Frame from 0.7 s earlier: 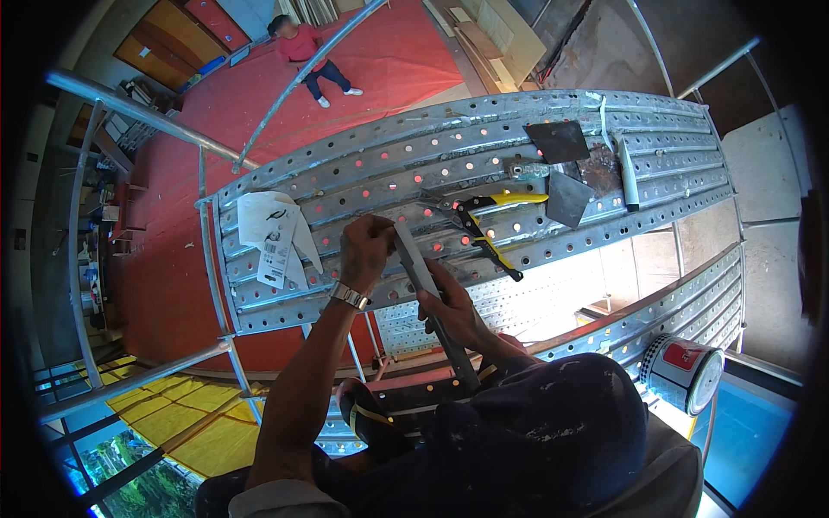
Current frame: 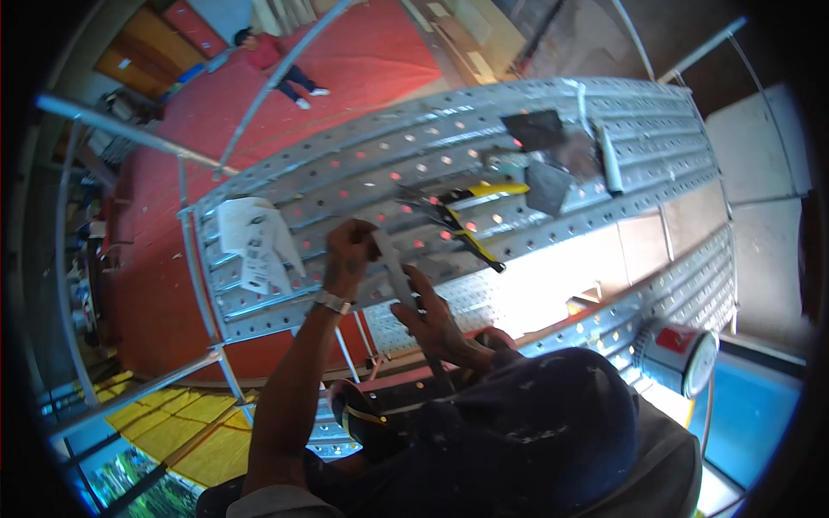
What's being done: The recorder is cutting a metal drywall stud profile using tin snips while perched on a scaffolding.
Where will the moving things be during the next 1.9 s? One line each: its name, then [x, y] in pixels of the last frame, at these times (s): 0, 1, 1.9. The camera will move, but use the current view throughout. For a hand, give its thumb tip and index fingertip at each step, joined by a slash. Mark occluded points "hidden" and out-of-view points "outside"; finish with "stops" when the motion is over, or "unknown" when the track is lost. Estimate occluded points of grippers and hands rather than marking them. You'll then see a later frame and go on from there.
gray metal drywall stud profile: [413, 308] [417, 293] [607, 255]
left hand: [369, 227]/[374, 228] [365, 234]/[390, 246] unknown
right hand: [393, 305]/[405, 262] [435, 270]/[407, 259] [593, 220]/[596, 164]

